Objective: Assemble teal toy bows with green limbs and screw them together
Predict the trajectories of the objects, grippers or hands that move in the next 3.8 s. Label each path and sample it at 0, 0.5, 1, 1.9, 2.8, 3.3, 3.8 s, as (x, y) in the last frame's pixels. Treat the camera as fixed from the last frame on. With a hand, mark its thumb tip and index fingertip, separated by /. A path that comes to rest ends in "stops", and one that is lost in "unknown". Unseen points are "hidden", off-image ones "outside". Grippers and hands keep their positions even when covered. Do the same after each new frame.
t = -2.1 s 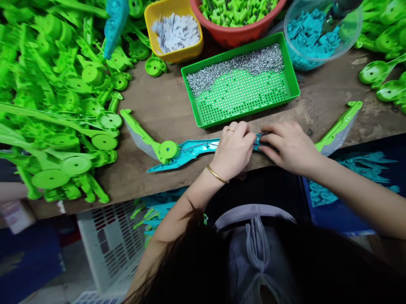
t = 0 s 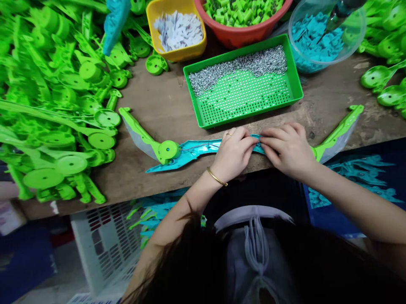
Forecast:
left hand: (255, 144)/(257, 143) (255, 144)/(257, 144) (256, 142)/(256, 143) (255, 143)/(256, 146) (254, 144)/(255, 143) (252, 145)/(256, 145) (248, 151)/(254, 142)
right hand: (263, 146)/(256, 142) (263, 146)/(260, 145) (264, 143)/(262, 143) (261, 142)/(261, 144) (264, 145)/(260, 142) (262, 141)/(260, 142) (286, 149)/(281, 146)

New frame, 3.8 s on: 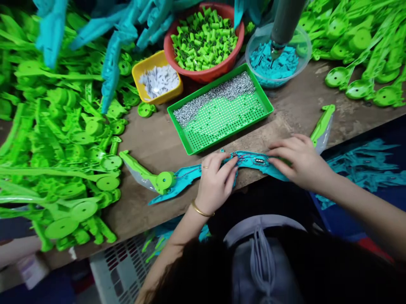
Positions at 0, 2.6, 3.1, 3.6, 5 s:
teal bow body half with wiring: (240, 160) (228, 166) stops
small green plastic insert: hidden hidden hidden (167, 182) (215, 186)
right hand: (270, 159)/(266, 157) (201, 49)/(205, 38) (146, 87)/(151, 80) (155, 187)/(174, 178) (194, 152)/(215, 160)

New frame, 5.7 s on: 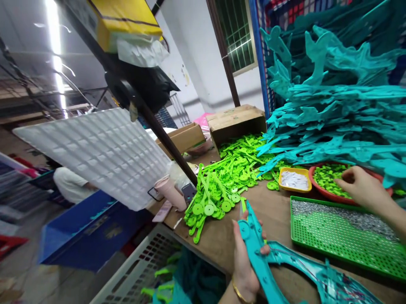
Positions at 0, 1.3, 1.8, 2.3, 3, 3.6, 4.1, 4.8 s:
teal bow body half with wiring: (335, 297) (335, 297) (335, 297) (335, 297) (335, 297) (335, 297) (335, 297) outside
teal bow cover shell: (327, 283) outside (214, 261) (359, 257) (362, 277) (360, 278) (320, 205) (315, 206)
green bow limb with clear blade: (244, 207) (244, 207) (244, 207) (244, 207) (246, 229) stops
small green plastic insert: hidden (288, 267) outside hidden hidden hidden hidden hidden
left hand: (238, 220)/(248, 214) (261, 251)/(278, 239) (212, 226)/(234, 218) (256, 242)/(250, 229) (263, 264)/(249, 241) (257, 265)/(251, 256) (263, 265)/(263, 242) (266, 270)/(269, 253)
right hand: (332, 181)/(339, 182) (305, 289)/(289, 262) outside outside outside outside (356, 240)/(370, 217) (271, 266)/(272, 266)

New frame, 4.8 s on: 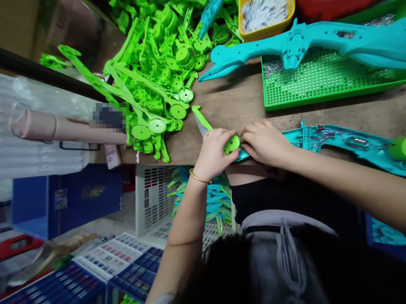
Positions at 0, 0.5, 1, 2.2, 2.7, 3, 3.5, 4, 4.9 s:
teal bow body half with wiring: (311, 139) (309, 138) (309, 138) (308, 138) (307, 136) (309, 135) (303, 141) (306, 141) (302, 142)
left hand: (238, 149)/(238, 134) (238, 148)/(239, 137) (237, 148)/(237, 137) (237, 149)/(237, 139) (241, 149)/(241, 135) (242, 150)/(241, 135) (238, 157)/(234, 146) (260, 157)/(248, 144) (250, 158)/(225, 133)
right hand: (243, 143)/(243, 143) (242, 144)/(243, 142) (241, 143)/(243, 142) (241, 142)/(242, 142) (243, 145)/(243, 144) (245, 144)/(244, 141) (311, 132)/(309, 125) (341, 124)/(335, 122) (320, 131)/(312, 124)

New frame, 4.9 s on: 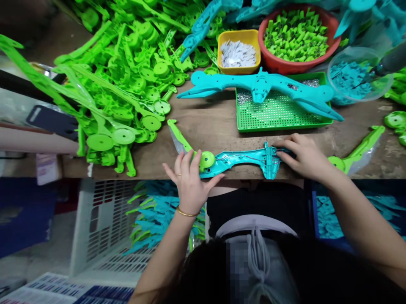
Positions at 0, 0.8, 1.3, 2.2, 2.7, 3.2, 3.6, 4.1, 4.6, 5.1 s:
teal bow body half with wiring: (268, 160) (268, 159) (270, 158) (271, 164) (271, 165) (272, 168) (271, 168) (260, 162) (248, 158) (264, 160)
teal bow cover shell: (261, 85) (261, 85) (262, 86) (286, 152) (277, 146) (273, 151) (272, 158) (269, 158) (282, 156) (287, 153)
green bow limb with clear blade: (182, 142) (188, 144) (188, 144) (188, 144) (188, 144) (188, 144) (188, 144) (188, 144) (218, 143) (267, 131)
green bow limb with clear blade: (362, 152) (362, 152) (362, 152) (362, 152) (362, 152) (362, 152) (362, 152) (362, 152) (401, 158) (384, 142)
left hand: (224, 174)/(202, 151) (206, 176)/(191, 161) (194, 173)/(185, 165) (167, 172)/(188, 171) (172, 172)/(188, 172) (173, 173)/(188, 173) (174, 173)/(189, 173) (187, 170)/(181, 160) (350, 189)/(340, 154) (336, 191)/(328, 155)
right hand: (279, 153)/(274, 147) (277, 153)/(276, 149) (289, 103)/(296, 80) (330, 169)/(324, 143) unknown

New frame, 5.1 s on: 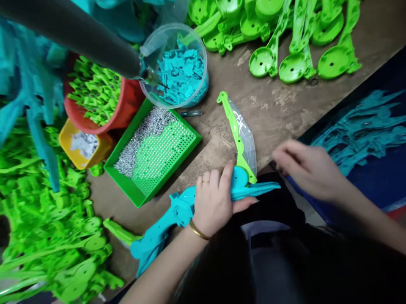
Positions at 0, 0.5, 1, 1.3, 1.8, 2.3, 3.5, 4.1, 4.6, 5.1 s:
teal bow body half with wiring: (184, 213) (184, 209) (184, 207) (184, 209) (183, 210) (185, 208) (216, 195) (224, 187) (226, 167) (235, 143)
teal bow cover shell: (182, 206) (186, 194) (188, 194) (186, 199) (180, 205) (182, 206) (210, 206) (215, 198) (206, 185) (215, 169)
green bow limb with clear blade: (121, 233) (134, 210) (134, 210) (127, 217) (114, 227) (116, 234) (121, 231) (124, 226) (123, 235) (127, 220)
green bow limb with clear blade: (240, 135) (236, 135) (233, 138) (233, 137) (237, 138) (234, 133) (261, 99) (271, 101) (262, 57) (283, 73)
left hand: (257, 202)/(232, 161) (256, 202)/(234, 158) (237, 186)/(235, 159) (243, 189)/(234, 157) (246, 192)/(233, 163) (247, 187)/(233, 158) (264, 151)/(241, 162) (237, 156)/(233, 158) (185, 186)/(192, 199) (185, 188)/(185, 202)
right hand: (266, 157)/(267, 160) (262, 192)/(254, 192) (260, 205)/(249, 193) (259, 201)/(248, 195) (259, 203)/(245, 194) (265, 182)/(258, 182) (285, 162)/(268, 165) (269, 168)/(273, 173) (275, 160)/(272, 158) (211, 182)/(229, 177)

